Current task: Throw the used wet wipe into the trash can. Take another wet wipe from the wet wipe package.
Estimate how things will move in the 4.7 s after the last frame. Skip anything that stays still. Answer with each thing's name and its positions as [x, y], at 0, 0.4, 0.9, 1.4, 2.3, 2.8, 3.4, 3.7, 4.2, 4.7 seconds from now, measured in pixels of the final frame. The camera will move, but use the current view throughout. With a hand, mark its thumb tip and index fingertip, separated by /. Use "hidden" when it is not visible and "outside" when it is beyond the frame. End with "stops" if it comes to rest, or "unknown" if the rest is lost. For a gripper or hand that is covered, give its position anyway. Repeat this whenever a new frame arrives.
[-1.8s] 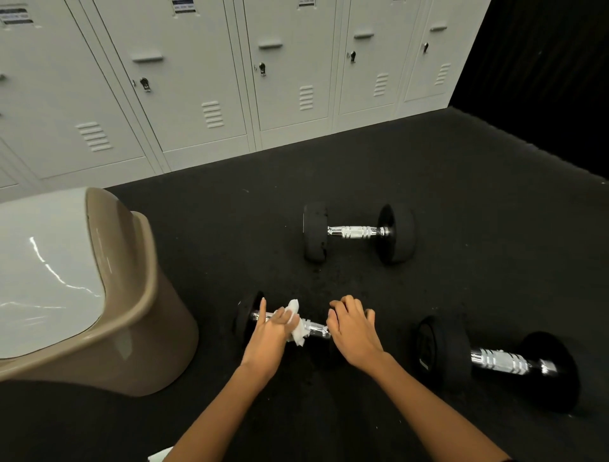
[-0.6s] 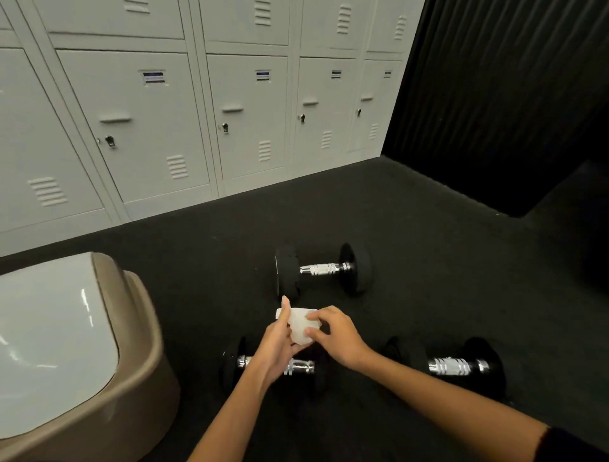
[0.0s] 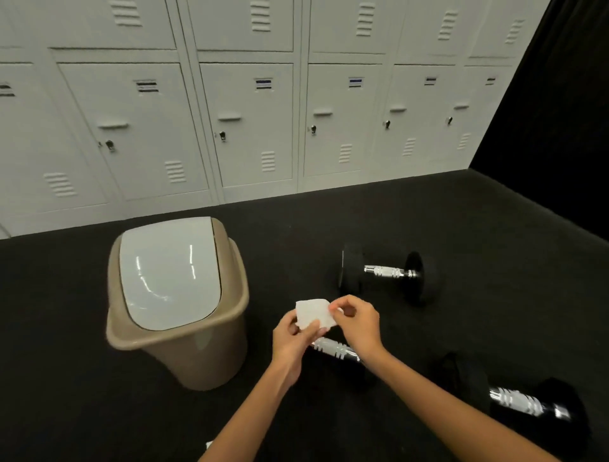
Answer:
white wet wipe: [315, 313] [270, 318] [195, 286] [183, 308] hidden hidden hidden hidden hidden hidden
light gray trash can swing lid: [171, 271] [171, 271] [171, 271] [169, 251] [172, 273] stops
left hand: [321, 324]/[314, 311] [269, 331]/[265, 307] [213, 415]/[214, 395] [216, 423]/[216, 411] outside/[211, 451] outside outside outside outside outside
right hand: [336, 311]/[329, 306] [271, 317]/[267, 300] [197, 288]/[195, 276] [190, 304]/[179, 297] outside outside outside outside [215, 459]/[214, 451] [227, 461]/[220, 443]

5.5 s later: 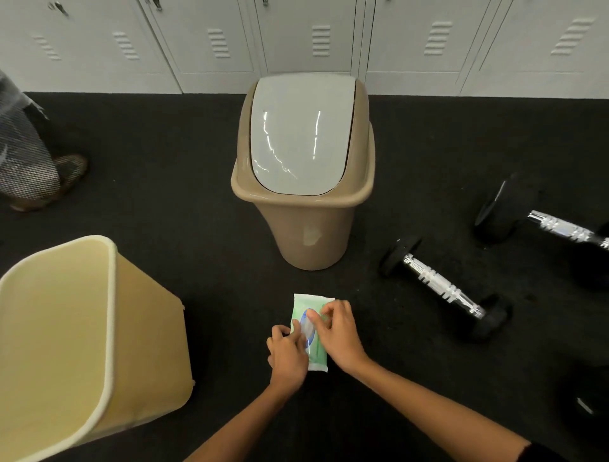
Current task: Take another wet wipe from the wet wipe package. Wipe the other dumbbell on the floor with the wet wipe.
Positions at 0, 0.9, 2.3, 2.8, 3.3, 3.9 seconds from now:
white wet wipe: [308, 331] [314, 318] [557, 237] outside outside [589, 197]
green wet wipe package: [311, 332] [313, 326] [315, 313] [315, 313] hidden hidden
left hand: [300, 334]/[296, 315] [309, 342]/[298, 309] [607, 233]/[590, 209] outside outside [594, 188]/[582, 168]
right hand: [310, 311]/[318, 316] [326, 298]/[322, 307] outside outside outside [584, 186]/[588, 182]

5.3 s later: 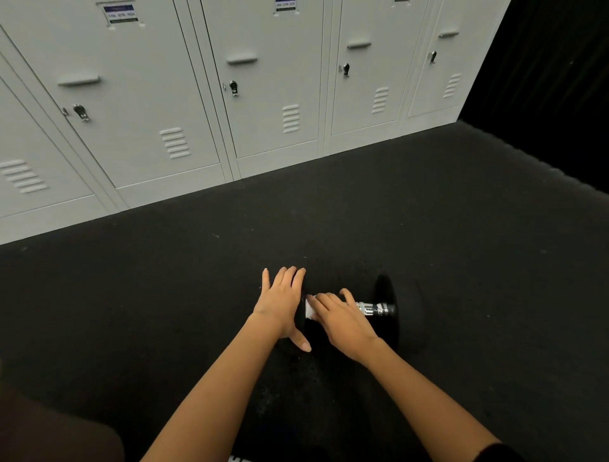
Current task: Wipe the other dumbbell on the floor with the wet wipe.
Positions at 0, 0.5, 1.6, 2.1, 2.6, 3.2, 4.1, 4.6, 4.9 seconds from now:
white wet wipe: [312, 309] [325, 305] [329, 309] [328, 314] [324, 311] [320, 308] [330, 316] [329, 316] [316, 309]
left hand: [310, 342]/[302, 263] [309, 343]/[301, 263] [308, 290]/[303, 265] stops
right hand: [319, 317]/[307, 291] [336, 334]/[327, 302] [333, 322]/[327, 300] [338, 336]/[323, 306] [312, 296]/[318, 313] [334, 323]/[322, 299] [362, 345]/[332, 314] [356, 348]/[330, 315] [322, 313]/[320, 300]

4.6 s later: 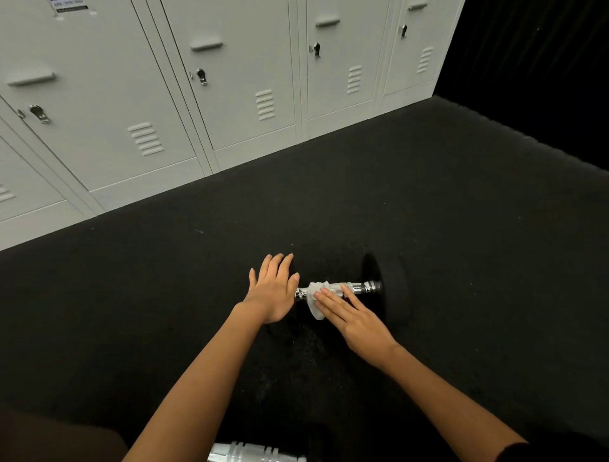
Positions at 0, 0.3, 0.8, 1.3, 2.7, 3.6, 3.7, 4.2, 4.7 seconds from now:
white wet wipe: [319, 298] [305, 293] [309, 296] hidden [316, 291] [332, 299] [333, 301] [326, 294] [315, 290]
right hand: [347, 327]/[319, 297] [311, 296]/[308, 284] [330, 310]/[309, 285] [306, 278]/[314, 290] [322, 284]/[319, 281] [352, 322]/[328, 311] [348, 329]/[327, 318] [334, 321]/[316, 307] [318, 282]/[310, 277]

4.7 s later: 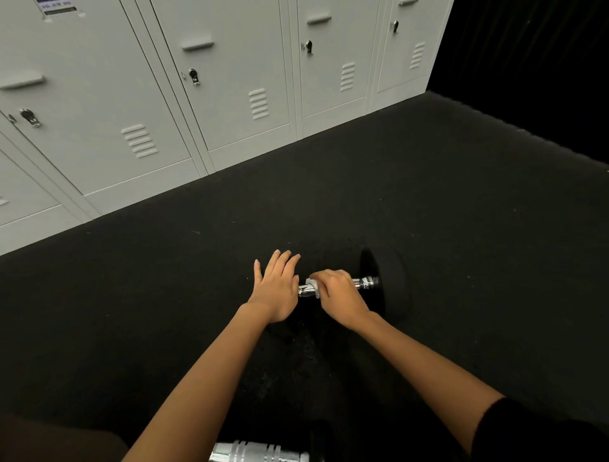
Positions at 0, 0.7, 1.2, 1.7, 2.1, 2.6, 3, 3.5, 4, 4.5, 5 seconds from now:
white wet wipe: [313, 287] [325, 286] [334, 285] [356, 283] [342, 278] [354, 265] [366, 287] [359, 278] [366, 291] [359, 290] [351, 291]
left hand: [295, 273]/[296, 251] [319, 279]/[326, 248] [332, 280]/[334, 276] [357, 283]/[362, 258] [333, 272]/[335, 266] [353, 267]/[353, 264] [362, 280]/[366, 273] [354, 266]/[350, 281] [357, 288]/[368, 268] [353, 291]/[356, 276] [326, 312]/[346, 284]
right hand: [316, 279]/[308, 274] [326, 267]/[333, 253] [375, 263]/[368, 247] stops

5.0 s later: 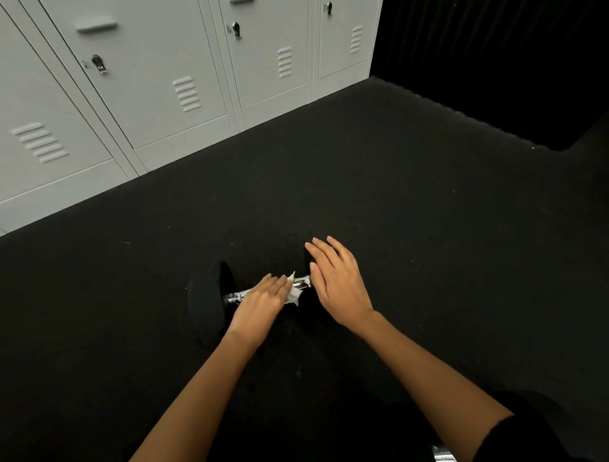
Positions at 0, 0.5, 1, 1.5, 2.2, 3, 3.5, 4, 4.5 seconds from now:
white wet wipe: [293, 291] [297, 286] [310, 283] [284, 281] [293, 275] [291, 287] [290, 295] [306, 288] [278, 287]
left hand: [268, 316]/[287, 284] [274, 321]/[289, 286] [300, 290]/[311, 261] [281, 279]/[276, 275] [289, 266]/[288, 276] [286, 302]/[312, 278] [273, 302]/[301, 283] [288, 298]/[314, 271] [253, 297]/[277, 264]

